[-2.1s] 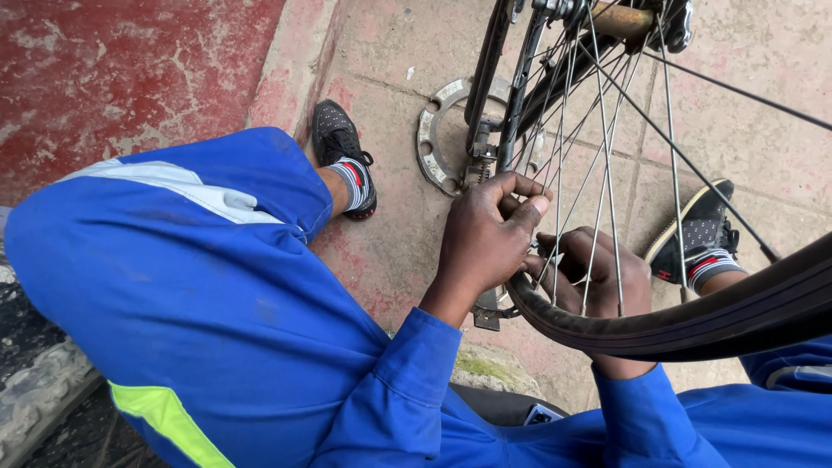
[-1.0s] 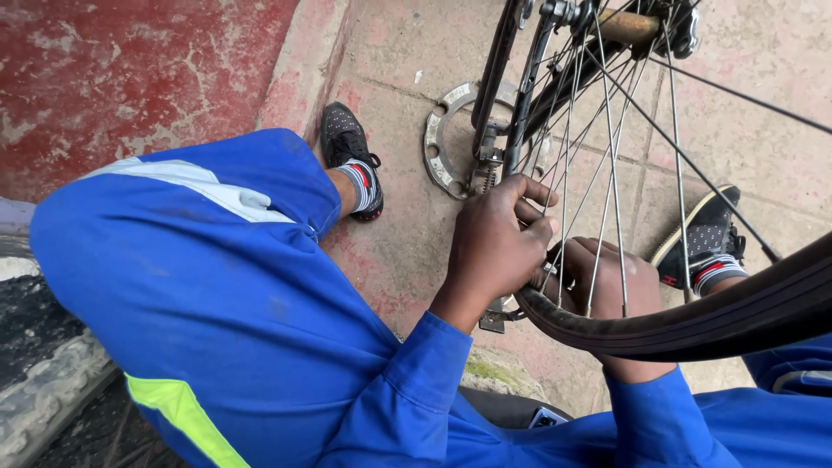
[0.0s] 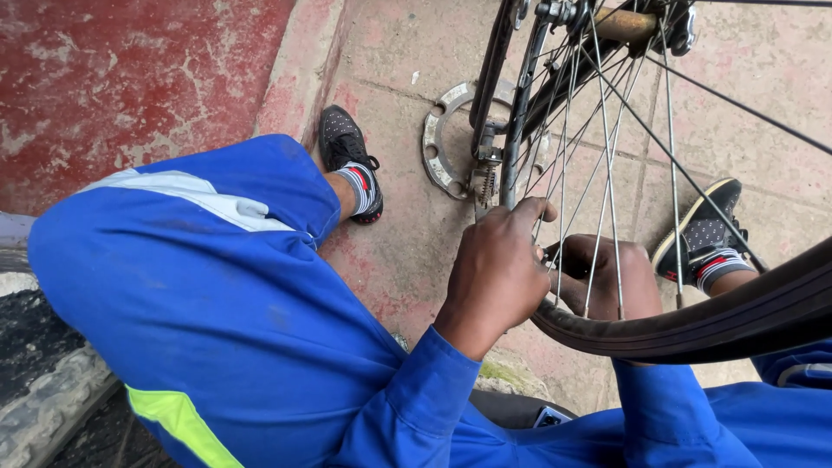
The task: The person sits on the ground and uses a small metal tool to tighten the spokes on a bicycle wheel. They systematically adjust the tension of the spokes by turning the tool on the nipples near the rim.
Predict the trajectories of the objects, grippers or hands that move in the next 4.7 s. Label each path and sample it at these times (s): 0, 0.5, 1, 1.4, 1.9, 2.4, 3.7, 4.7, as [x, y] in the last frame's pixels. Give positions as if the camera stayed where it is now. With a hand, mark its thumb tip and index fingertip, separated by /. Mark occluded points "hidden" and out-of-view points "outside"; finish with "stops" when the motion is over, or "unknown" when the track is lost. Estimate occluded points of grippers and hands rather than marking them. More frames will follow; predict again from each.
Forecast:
small metal spoke wrench: [547, 256] [536, 255] [533, 248] [535, 251] stops
left hand: [545, 263]/[552, 219] [527, 271]/[548, 207] [537, 255]/[548, 209] [538, 232]/[553, 211] [542, 229]/[552, 215] [537, 229]/[538, 233] [534, 229]/[529, 242] [547, 227]/[541, 231]
right hand: [549, 275]/[571, 287] [540, 250]/[531, 256] [548, 252]/[559, 266] [535, 249]/[558, 271] [529, 262]/[558, 286] [527, 259]/[526, 274] [518, 265]/[538, 279] [545, 257]/[547, 266]

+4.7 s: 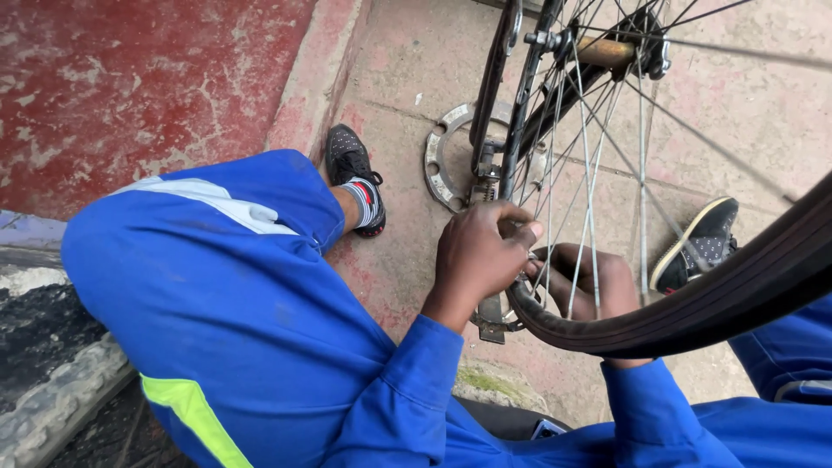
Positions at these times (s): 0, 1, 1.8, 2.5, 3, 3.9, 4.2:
spoked bicycle wheel: [606, 53] [608, 59] [586, 60] stops
left hand: [536, 233]/[532, 237] [551, 230]/[550, 206] [555, 232]/[550, 208] [550, 228]/[545, 207] [554, 220]/[530, 270] [556, 218]/[515, 216] [556, 223]/[533, 269]
right hand: [536, 262]/[538, 272] [544, 267]/[555, 254] [549, 272]/[550, 272] [511, 271]/[528, 278] [546, 275]/[552, 262] [526, 263]/[533, 282] [538, 267]/[547, 282]

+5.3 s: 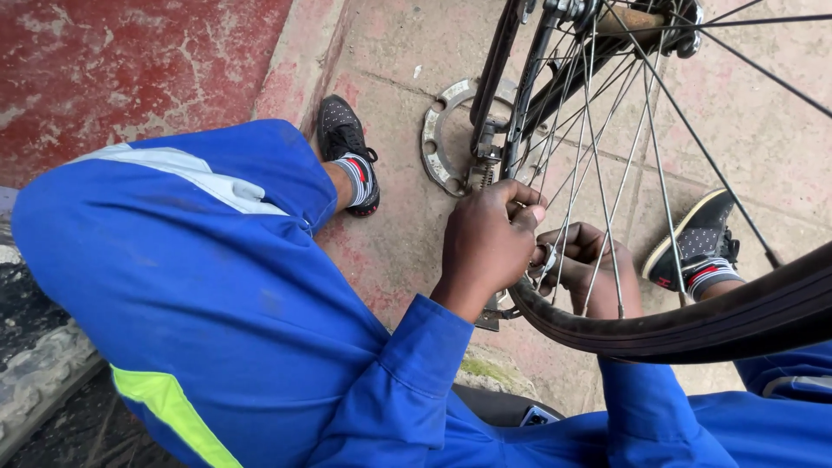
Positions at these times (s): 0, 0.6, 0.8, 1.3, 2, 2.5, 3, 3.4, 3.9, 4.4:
left hand: [530, 216]/[536, 209] [531, 216]/[534, 210] [531, 216]/[536, 210] [531, 217]/[536, 210] [540, 225]/[545, 213] [549, 228]/[534, 238] [543, 225]/[526, 251] [538, 221]/[527, 251] [538, 222]/[530, 224] [548, 226]/[534, 233]
right hand: [539, 255]/[548, 246] [540, 256]/[541, 245] [554, 253]/[545, 246] [529, 259]/[544, 257] [535, 262]/[553, 271] [544, 259]/[546, 285] [540, 261]/[547, 264] [549, 268]/[549, 273] [531, 277]/[536, 275] [534, 261]/[543, 267]

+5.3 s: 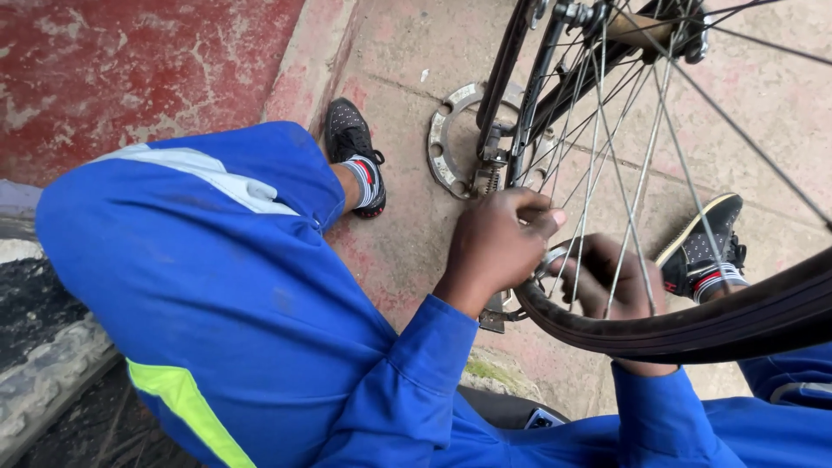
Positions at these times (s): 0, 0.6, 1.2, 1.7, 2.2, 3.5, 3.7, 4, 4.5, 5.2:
small metal spoke wrench: [553, 259] [556, 271] [554, 274] [555, 276] [559, 268] hidden hidden hidden hidden hidden
left hand: [554, 219]/[548, 213] [563, 223]/[563, 228] [564, 223]/[563, 236] [570, 224]/[563, 249] [575, 219]/[570, 248] [570, 221]/[552, 237] [567, 219]/[548, 234] [564, 220]/[543, 233] [572, 221]/[546, 247] [577, 208]/[545, 250]
right hand: [561, 263]/[563, 263] [551, 266]/[560, 259] [540, 262]/[553, 256] [544, 283]/[550, 272] [555, 277]/[552, 265] [562, 275]/[569, 281] [562, 273]/[568, 280] [539, 273]/[549, 284] [550, 264]/[559, 282] [540, 260]/[538, 262]

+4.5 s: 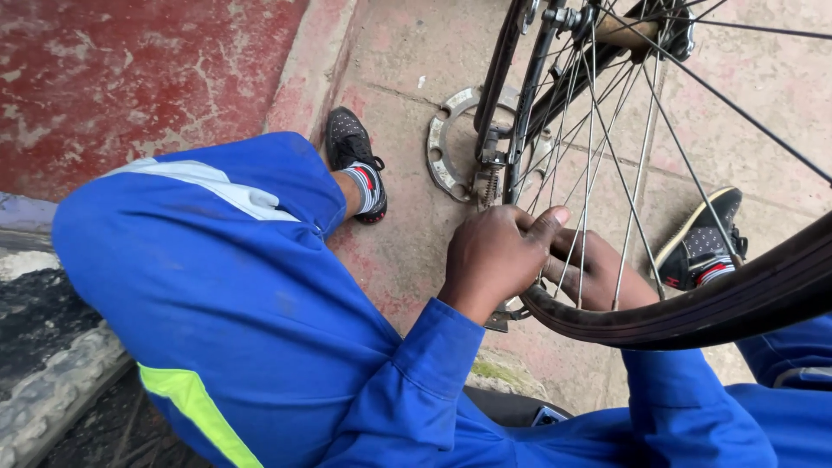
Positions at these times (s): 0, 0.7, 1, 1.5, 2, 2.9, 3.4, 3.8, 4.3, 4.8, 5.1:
small metal spoke wrench: hidden hidden [541, 254] [567, 264] [557, 264] [545, 260] [549, 262] [542, 256] [541, 254] [539, 252] [549, 254]
left hand: [561, 216]/[538, 243] [564, 203]/[538, 246] [536, 190]/[508, 189] [545, 217]/[550, 217] [553, 217]/[563, 213] [548, 214]/[554, 209] [554, 216]/[540, 240] [546, 208]/[524, 244] [547, 211]/[521, 248] [551, 215]/[537, 246] [548, 216]/[524, 245]
right hand: [544, 259]/[554, 277] [534, 256]/[533, 258] [541, 264]/[550, 266] [561, 265]/[573, 241] [562, 263]/[555, 243] [550, 266]/[549, 247] [566, 277]/[560, 244] [538, 248]/[543, 251] [524, 281]/[537, 300] [535, 258]/[544, 271] [539, 249]/[540, 263]

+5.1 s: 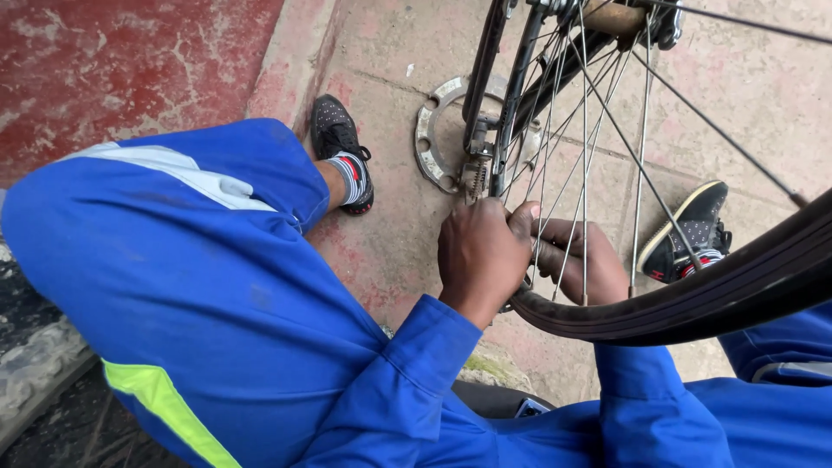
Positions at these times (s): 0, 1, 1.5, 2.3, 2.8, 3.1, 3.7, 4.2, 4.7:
small metal spoke wrench: [534, 249] [564, 254] [538, 260] hidden hidden hidden hidden hidden hidden
spoked bicycle wheel: [612, 18] [597, 30] [598, 26] [592, 26] [595, 28] [595, 26] [607, 17] [604, 26] [597, 20]
left hand: [532, 211]/[509, 239] [540, 208]/[530, 216] [543, 201]/[534, 212] [547, 201]/[538, 215] [548, 198]/[539, 219] [553, 194]/[536, 242] [551, 191]/[529, 264] [551, 193]/[524, 253] [557, 187]/[508, 190]
right hand: [524, 244]/[525, 258] [566, 252]/[575, 233] [524, 260]/[538, 245] [531, 236]/[541, 243] [505, 260]/[524, 265] [526, 252]/[530, 257] [533, 264]/[536, 260] [540, 249]/[555, 271] [525, 266]/[524, 274]

